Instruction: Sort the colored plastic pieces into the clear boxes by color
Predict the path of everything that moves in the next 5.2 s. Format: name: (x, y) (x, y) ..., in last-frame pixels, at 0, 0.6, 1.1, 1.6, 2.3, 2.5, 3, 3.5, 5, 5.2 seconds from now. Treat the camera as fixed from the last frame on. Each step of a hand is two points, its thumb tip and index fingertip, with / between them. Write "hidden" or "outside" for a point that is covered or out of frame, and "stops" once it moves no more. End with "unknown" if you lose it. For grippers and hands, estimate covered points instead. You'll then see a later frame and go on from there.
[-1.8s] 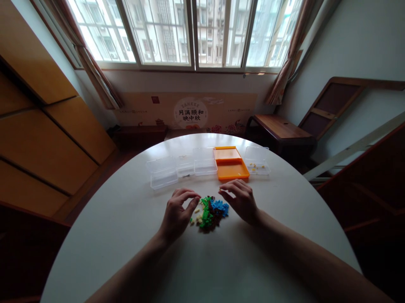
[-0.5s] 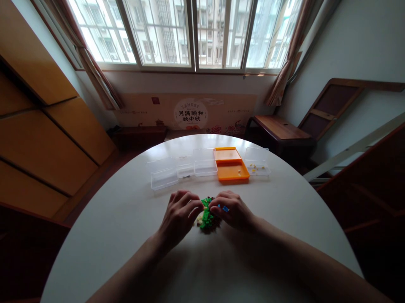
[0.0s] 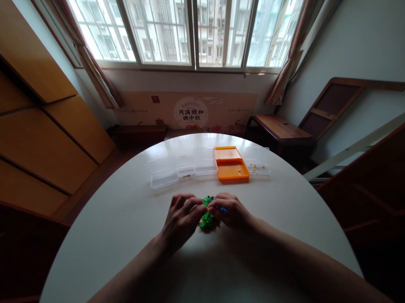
small pale yellow plastic piece: (208, 209) (240, 170) (233, 171) stops
small pale yellow plastic piece: hidden hidden hidden hidden (204, 207) (210, 208) (222, 189) (244, 172) (243, 172) hidden
small pale yellow plastic piece: hidden hidden hidden hidden hidden hidden hidden hidden (213, 201) (229, 181)
left hand: (202, 211)/(208, 211) (200, 212)/(205, 211) (197, 219)/(207, 213) (194, 219)/(202, 217) (204, 206)/(204, 208) (207, 207)/(207, 210) (202, 203)/(203, 204) (193, 203)/(199, 201) (207, 206)/(211, 206) (203, 204)/(205, 204)
right hand: (209, 210)/(209, 213) (241, 168)/(239, 168) (226, 188)/(223, 188) (225, 193)/(220, 194) (217, 201)/(215, 200) (210, 213)/(210, 210) (224, 188)/(224, 190) (246, 170)/(244, 170) (217, 201)/(216, 204) (229, 178)/(228, 181)

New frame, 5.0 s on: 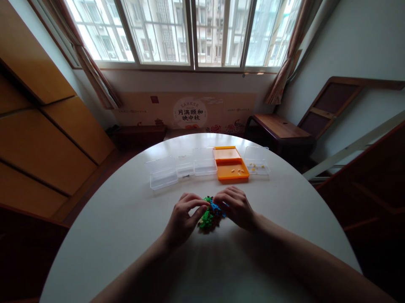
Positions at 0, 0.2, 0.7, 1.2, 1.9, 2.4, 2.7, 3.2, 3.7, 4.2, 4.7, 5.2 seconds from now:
small pale yellow plastic piece: (213, 201) (228, 181) (242, 169) hidden hidden hidden hidden hidden hidden hidden hidden hidden
small pale yellow plastic piece: hidden hidden hidden (198, 203) (205, 206) (208, 201) (230, 175) hidden hidden hidden hidden hidden
small pale yellow plastic piece: hidden hidden hidden hidden hidden hidden hidden hidden hidden (206, 201) (209, 200) (242, 165)
left hand: (206, 207)/(210, 207) (202, 204)/(204, 204) (191, 200)/(197, 197) (195, 205)/(199, 204) (207, 204)/(206, 208) (206, 203)/(209, 204) (205, 204)/(208, 203) (199, 205)/(204, 203) (201, 205)/(203, 208) (207, 201)/(205, 204) (208, 199)/(209, 203) (192, 191)/(194, 187)
right hand: (216, 201)/(215, 205) (229, 178)/(228, 181) (243, 168)/(241, 166) (237, 176)/(233, 174) (208, 212)/(207, 212) (212, 204)/(211, 208) (232, 174)/(230, 176) (235, 175)/(232, 175) (229, 182)/(226, 183) (207, 210)/(210, 208) (210, 204)/(211, 207) (243, 164)/(241, 162)

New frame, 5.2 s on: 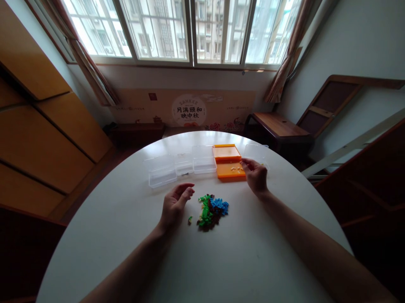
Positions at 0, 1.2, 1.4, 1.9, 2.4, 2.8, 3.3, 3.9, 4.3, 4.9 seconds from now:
small pale yellow plastic piece: hidden hidden (202, 199) (207, 199) (241, 167) hidden hidden hidden hidden hidden
left hand: (192, 189)/(194, 185) (200, 200)/(201, 202) (201, 196)/(202, 198) (207, 198)/(204, 201) (202, 200)/(202, 201) (194, 210)/(202, 210) (198, 215)/(206, 213) (196, 211)/(202, 209) (199, 210)/(200, 210) (201, 209)/(203, 212)
right hand: (243, 162)/(241, 159) (221, 188)/(216, 189) (211, 203)/(208, 202) (211, 200)/(212, 204) (242, 165)/(240, 165) (237, 171)/(233, 171) (237, 172)/(233, 171) (237, 173)/(233, 172) (236, 173)/(233, 172) (231, 177)/(228, 178)

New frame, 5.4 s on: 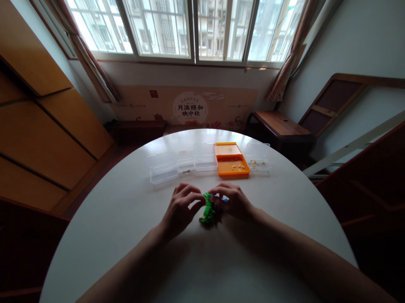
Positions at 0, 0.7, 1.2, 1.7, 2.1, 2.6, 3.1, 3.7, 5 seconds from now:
small pale yellow plastic piece: (206, 202) (213, 192) (234, 161) hidden hidden hidden hidden hidden hidden
small pale yellow plastic piece: hidden hidden hidden (200, 202) (201, 202) (202, 199) (212, 193) (232, 169) hidden
left hand: (205, 201)/(205, 203) (203, 198)/(204, 197) (196, 189)/(199, 188) (202, 190)/(206, 192) (201, 204)/(199, 202) (202, 201)/(202, 202) (212, 193)/(211, 194) (205, 187)/(206, 188) (204, 203)/(203, 203)
right hand: (213, 198)/(209, 196) (215, 192)/(213, 193) (235, 160)/(233, 159) (228, 174)/(224, 174) (223, 182)/(219, 183) (222, 184)/(218, 185) (213, 195)/(214, 196) (233, 168)/(232, 170) (231, 173)/(227, 174)

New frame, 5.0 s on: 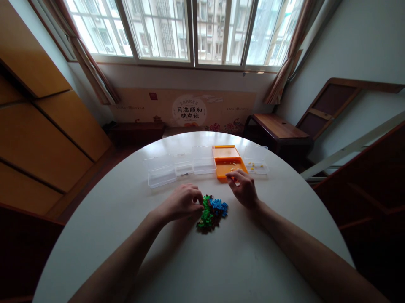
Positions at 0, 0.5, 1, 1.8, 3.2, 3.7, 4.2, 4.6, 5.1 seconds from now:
small pale yellow plastic piece: hidden (202, 202) (208, 198) (240, 168) hidden hidden hidden hidden hidden
small pale yellow plastic piece: hidden hidden hidden hidden hidden (206, 197) (209, 195) (220, 181) (235, 166)
left hand: (202, 207)/(202, 207) (202, 204)/(201, 206) (207, 199)/(206, 200) (203, 193)/(204, 195) (207, 200)/(207, 202) (207, 197)/(206, 200) (208, 194)/(208, 197) (205, 192)/(206, 194) (196, 194)/(202, 196)
right hand: (229, 177)/(226, 178) (227, 179)/(224, 181) (211, 202)/(210, 202) (241, 165)/(240, 166) (232, 174)/(230, 174) (224, 181)/(222, 184) (212, 198)/(212, 199) (221, 181)/(221, 184) (238, 168)/(236, 167)

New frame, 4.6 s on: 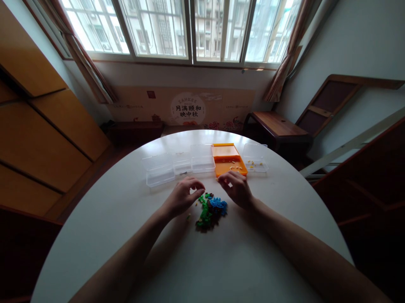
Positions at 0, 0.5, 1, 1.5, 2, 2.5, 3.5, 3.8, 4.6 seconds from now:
small pale yellow plastic piece: (218, 179) (234, 164) hidden hidden hidden hidden hidden hidden hidden
small pale yellow plastic piece: hidden (196, 205) (197, 204) (198, 203) (199, 202) (209, 195) (257, 158) hidden hidden
left hand: (204, 191)/(205, 193) (195, 193)/(201, 194) (196, 198)/(199, 200) (198, 198)/(200, 201) (195, 204)/(199, 206) (210, 197)/(207, 199) (206, 197)/(204, 193) (204, 197)/(208, 193) (208, 201)/(207, 203)
right hand: (220, 180)/(219, 183) (237, 166)/(235, 165) (220, 187)/(215, 187) (219, 191)/(214, 192) (218, 192)/(214, 193) (213, 197)/(207, 199) (258, 157)/(258, 154) (258, 156)/(257, 153) (215, 197)/(213, 192)

